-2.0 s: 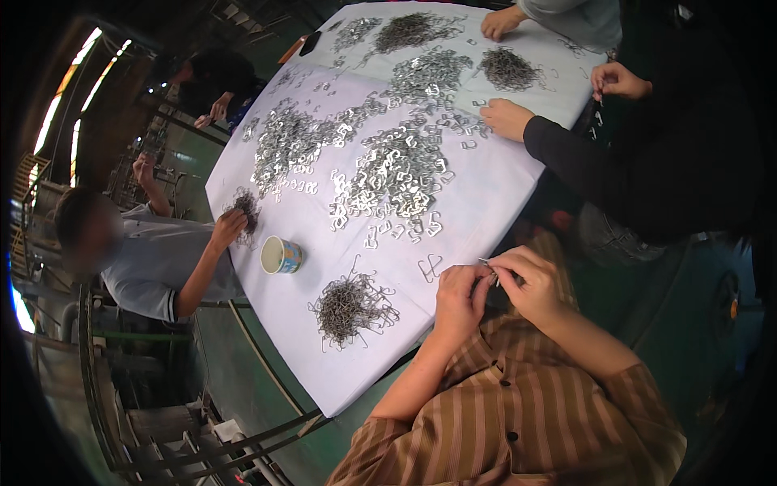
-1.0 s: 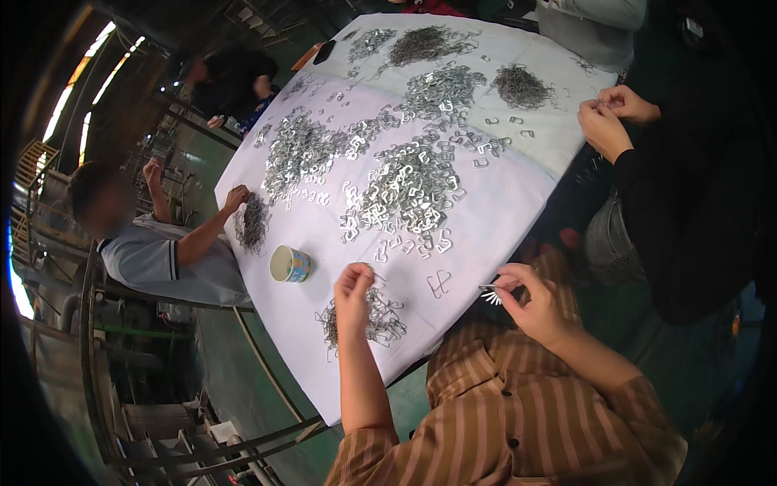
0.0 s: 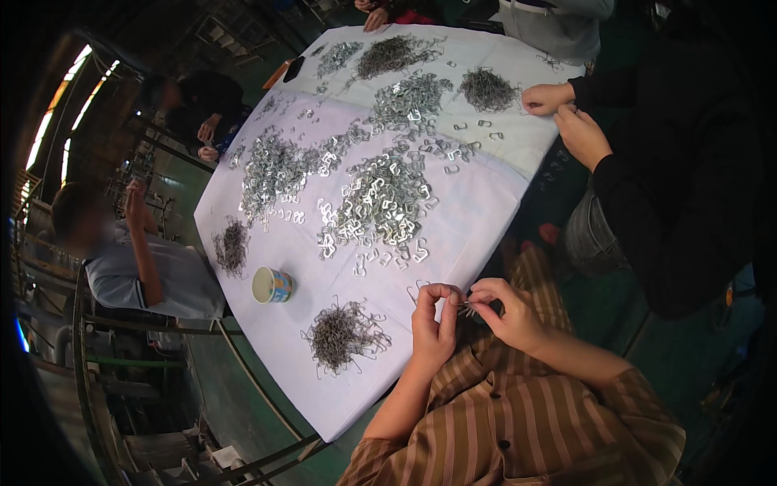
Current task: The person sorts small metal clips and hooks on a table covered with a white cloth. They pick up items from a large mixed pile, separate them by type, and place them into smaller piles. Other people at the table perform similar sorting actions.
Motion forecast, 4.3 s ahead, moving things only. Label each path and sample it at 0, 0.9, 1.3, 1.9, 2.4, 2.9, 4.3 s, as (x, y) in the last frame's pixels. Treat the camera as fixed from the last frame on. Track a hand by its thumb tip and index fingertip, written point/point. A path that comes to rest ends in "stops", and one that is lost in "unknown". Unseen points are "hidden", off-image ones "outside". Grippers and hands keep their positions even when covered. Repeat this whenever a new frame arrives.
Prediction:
chain of linked metal hooks: (469, 309) (471, 314) (475, 306) (471, 298) (472, 306) (475, 301) (478, 290)
flat silver clip: hidden (424, 244) (461, 272) (456, 282) (456, 285) (457, 288) hidden
left hand: (454, 297)/(451, 295) (459, 312)/(458, 309) (459, 299)/(458, 296) (460, 295)/(457, 292) (462, 299)/(459, 296) (461, 298)/(459, 296) (463, 291)/(461, 287)
right hand: (475, 305)/(475, 288) (433, 250)/(435, 243) (465, 264)/(463, 261) (466, 280)/(467, 281) (468, 284)/(471, 282) (471, 285)/(472, 284) (484, 283)/(484, 277)

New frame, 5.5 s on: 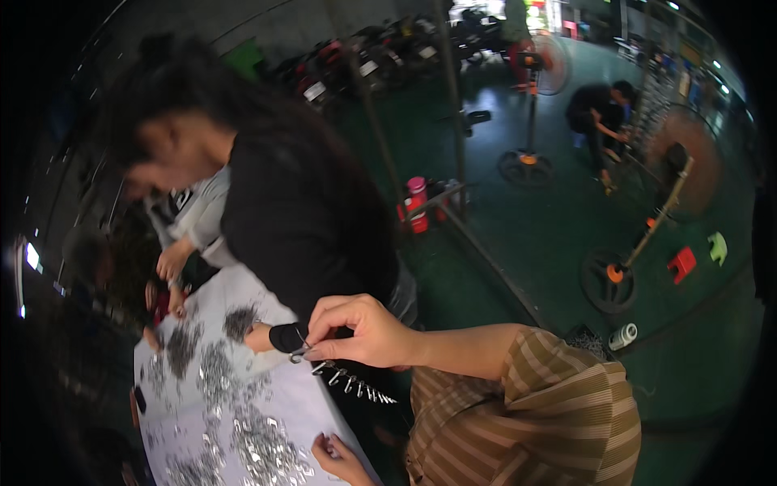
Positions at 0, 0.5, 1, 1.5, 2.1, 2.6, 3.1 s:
chain of linked metal hooks: (346, 380) (447, 292) (491, 246) (610, 157) (687, 136) (706, 163) (689, 149)
left hand: (330, 430)/(320, 429) (338, 418)/(327, 419) (337, 416)/(324, 417) (339, 414)/(327, 415) (336, 415)/(324, 416) (342, 415)/(329, 416) (343, 416)/(330, 417)
right hand: (320, 355)/(320, 345) (398, 253)/(398, 243) (483, 156)/(483, 154) (625, 34)/(620, 33) unknown

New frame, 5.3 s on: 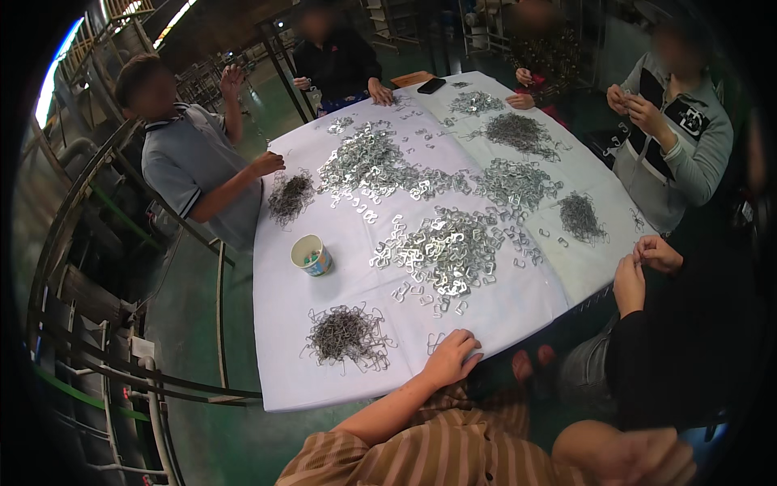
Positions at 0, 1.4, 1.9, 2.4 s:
left hand: (478, 357)/(477, 349) (469, 354)/(465, 344) (473, 351)/(466, 343) (466, 370)/(458, 365)

